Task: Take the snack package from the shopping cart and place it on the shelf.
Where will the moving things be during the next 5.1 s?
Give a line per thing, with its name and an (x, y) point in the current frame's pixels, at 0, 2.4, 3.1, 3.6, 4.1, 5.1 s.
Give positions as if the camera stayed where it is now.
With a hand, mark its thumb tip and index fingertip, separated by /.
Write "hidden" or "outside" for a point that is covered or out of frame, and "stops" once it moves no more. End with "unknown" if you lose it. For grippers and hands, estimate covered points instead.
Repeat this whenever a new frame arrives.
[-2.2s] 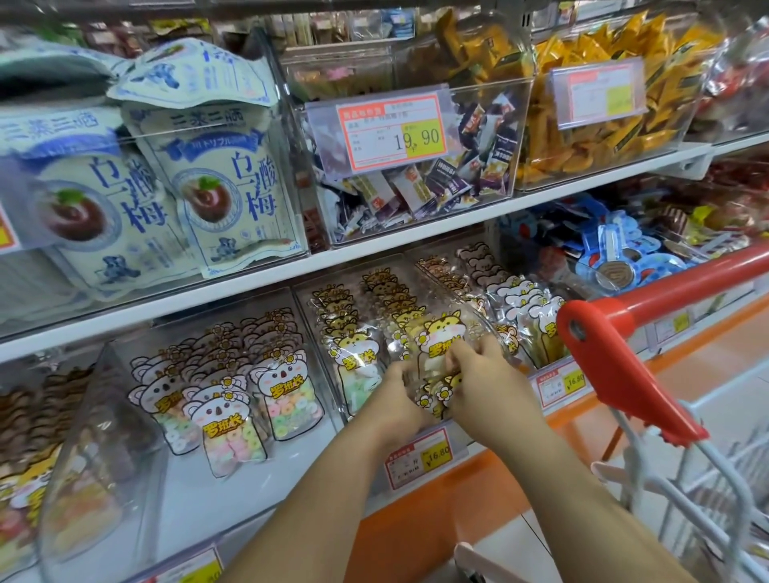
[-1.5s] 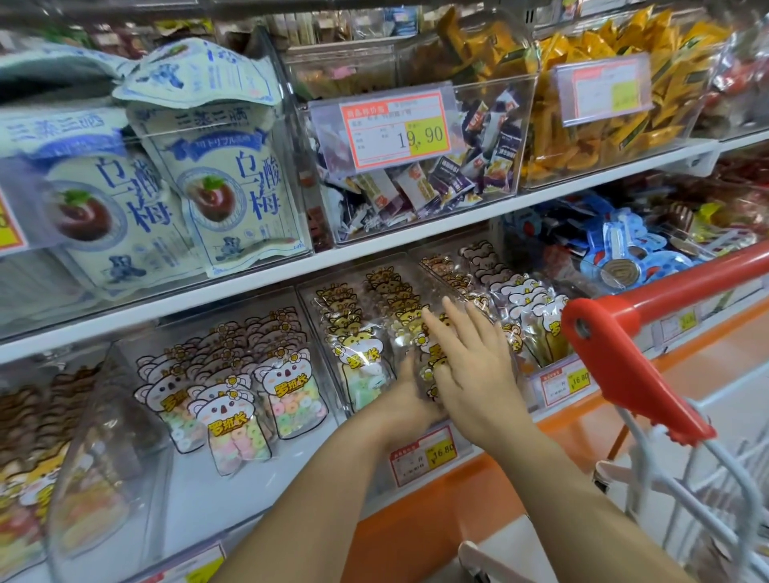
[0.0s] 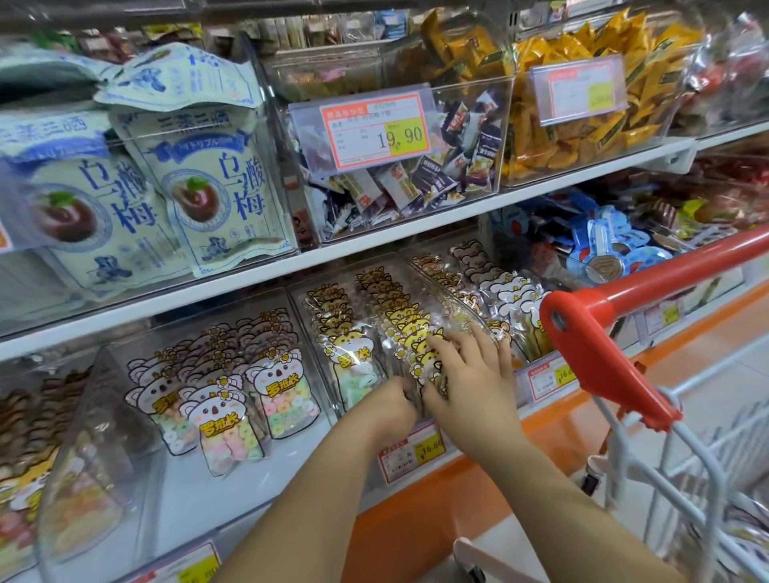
yellow cat candy packet: (440, 373) (439, 374) (467, 403) stops
left hand: (421, 408)/(427, 398) (421, 388)/(379, 342) outside outside outside outside
right hand: (428, 386)/(429, 342) (437, 405)/(446, 358) outside outside outside outside

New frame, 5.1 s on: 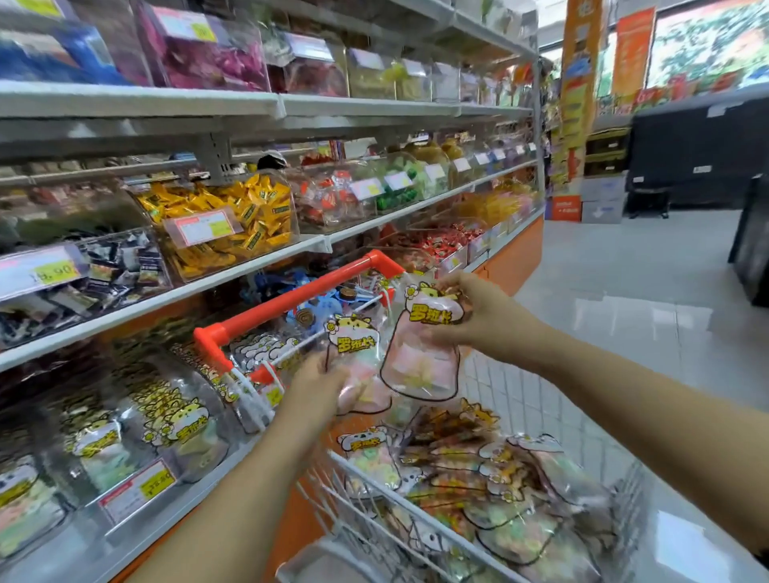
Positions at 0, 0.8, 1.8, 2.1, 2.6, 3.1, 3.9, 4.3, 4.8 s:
pink marshmallow packet: (357, 364) (390, 380) (316, 365) (311, 368) (248, 377) (18, 455) hidden hidden hidden
pink marshmallow packet: (424, 340) (407, 384) (323, 370) (319, 372) (252, 379) hidden hidden hidden hidden
green marshmallow packet: hidden hidden (412, 402) (406, 398) (325, 322) (32, 443) (124, 421) (120, 458) (126, 479)
left hand: (344, 364)/(353, 356) (404, 384)/(372, 364) (305, 361)/(302, 356) (307, 366)/(304, 361) (222, 379)/(221, 364) outside/(31, 432) (132, 445)/(118, 414) (108, 454)/(88, 402) (104, 469)/(99, 432)
right hand: (417, 336)/(430, 293) (539, 522)/(509, 442) (409, 410)/(422, 410) (399, 402)/(409, 402) (337, 321)/(345, 311) (70, 424)/(72, 411) (127, 441)/(146, 361) (107, 470)/(118, 397) (145, 460)/(129, 399)

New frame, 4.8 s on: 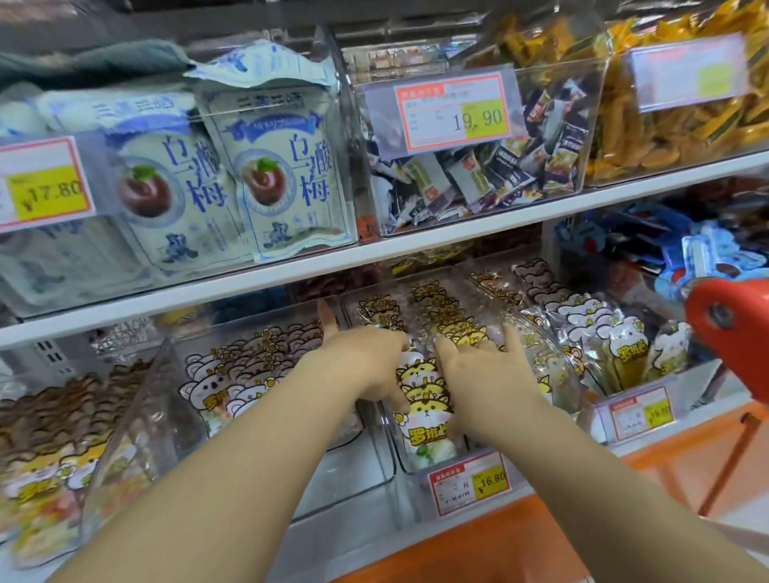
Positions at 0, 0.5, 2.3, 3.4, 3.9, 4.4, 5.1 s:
green marshmallow packet: (428, 430) (425, 428) (414, 418) (414, 417) (420, 394) (418, 398) (419, 410)
left hand: (412, 409)/(402, 356) (429, 434)/(411, 381) (397, 389)/(401, 356) (412, 378)/(424, 318) (481, 415)/(474, 407) (485, 446)/(487, 429) (611, 445)/(687, 386)
right hand: (449, 416)/(441, 331) (448, 402)/(450, 379) (402, 386)/(402, 401) (414, 387)/(407, 400) (534, 406)/(528, 363) (543, 417)/(527, 358) (663, 449)/(614, 399)

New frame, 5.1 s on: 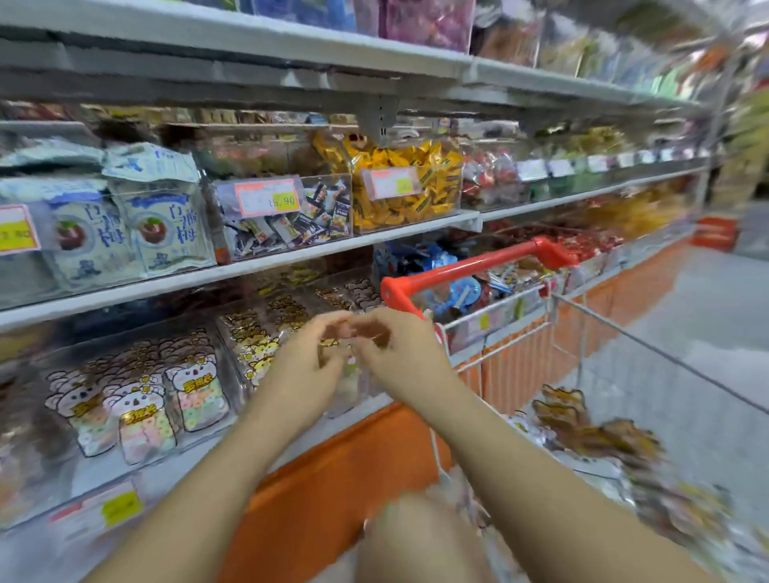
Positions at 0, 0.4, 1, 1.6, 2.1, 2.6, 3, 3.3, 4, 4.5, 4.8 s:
koala ring candy packet: hidden (607, 494) (594, 439) (495, 331) (512, 319) (544, 325) (507, 316) (491, 313) (457, 323) (244, 428) (147, 490)
koala ring candy packet: hidden (524, 446) (524, 446) (506, 446) (599, 328) (553, 336) (516, 325) (503, 317) (452, 322) hidden hidden
pair of koala candy packets: hidden hidden hidden hidden (559, 450) (559, 450) (559, 450) (542, 446) (667, 331) (290, 430) (162, 483)
left hand: (339, 346)/(359, 315) (522, 387)/(545, 371) (570, 403)/(549, 367) (492, 336)/(477, 319) (512, 329)/(506, 308) (586, 352)/(506, 286) (547, 342)/(492, 310) (527, 309)/(466, 307) (477, 323)/(415, 295) (261, 400)/(235, 389) (199, 453)/(180, 441)
right hand: (358, 344)/(344, 329) (584, 428)/(569, 410) (598, 434)/(591, 420) (498, 447)/(523, 390) (594, 315)/(601, 322) (581, 314)/(544, 311) (528, 420)/(546, 407) (506, 440)/(533, 401) (595, 306)/(566, 304) (342, 366)/(355, 373) (243, 423)/(250, 423)

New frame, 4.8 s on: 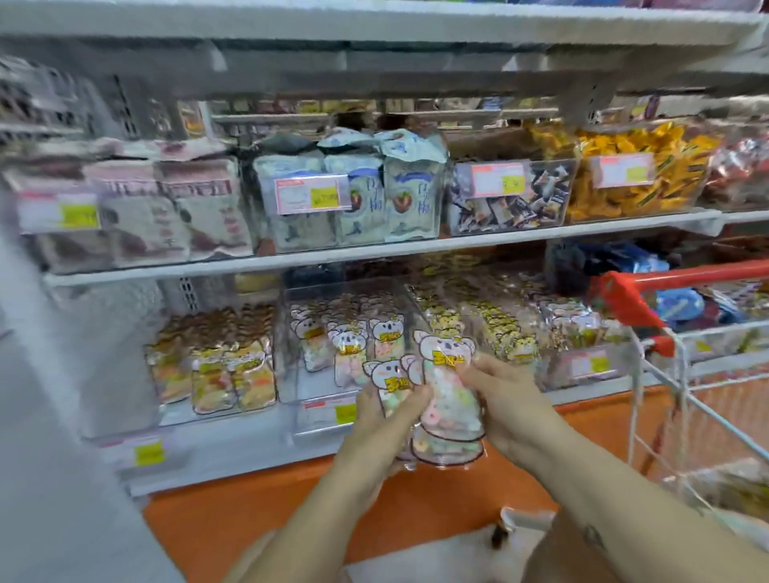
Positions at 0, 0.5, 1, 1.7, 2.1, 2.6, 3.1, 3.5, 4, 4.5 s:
koala ring candy packet: (394, 403) (301, 318) (318, 358) (308, 372) (308, 377) (303, 359) (305, 362) (311, 373) (314, 364) (313, 356)
pair of koala candy packets: (447, 397) (324, 310) (328, 335) (326, 360) (330, 361) (335, 362) (338, 361) (338, 361) (340, 359) (337, 350)
left hand: (435, 387)/(401, 375) (334, 342)/(283, 285) (337, 365)/(314, 321) (334, 327)/(316, 335) (317, 342)/(303, 352) (306, 335)/(298, 337) (282, 344)/(289, 326) (302, 370)/(308, 325) (294, 353)/(312, 330) (305, 334)/(305, 317)
right hand: (448, 375)/(455, 378) (331, 334)/(333, 317) (337, 375)/(334, 352) (336, 393)/(321, 371) (335, 394)/(328, 373) (345, 392)/(337, 382) (345, 393)/(341, 383) (346, 391)/(338, 379) (348, 390)/(342, 380) (337, 382)/(345, 373)

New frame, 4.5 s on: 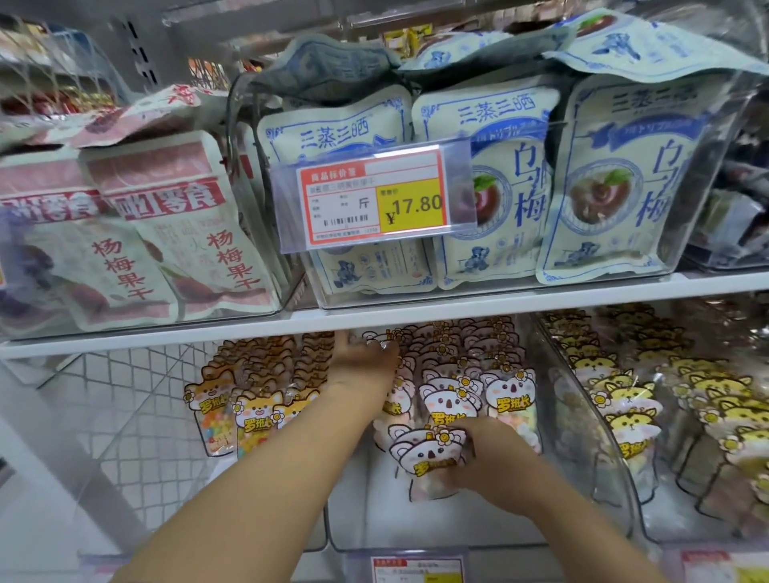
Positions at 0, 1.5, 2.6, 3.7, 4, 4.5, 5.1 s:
pair of koala candy packets: (431, 462) (425, 454) (406, 457) (390, 427) stops
left hand: (383, 379)/(384, 351) (411, 387)/(391, 352) (415, 456)/(419, 361) (408, 487)/(417, 457) (421, 475)/(419, 448) (430, 485)/(415, 421) (439, 478)/(432, 430)
right hand: (428, 483)/(441, 466) (419, 466)/(455, 460) (464, 440)/(436, 401) (464, 449)/(441, 387) (442, 459)/(421, 399) (458, 453)/(424, 423) (477, 490)/(451, 446)

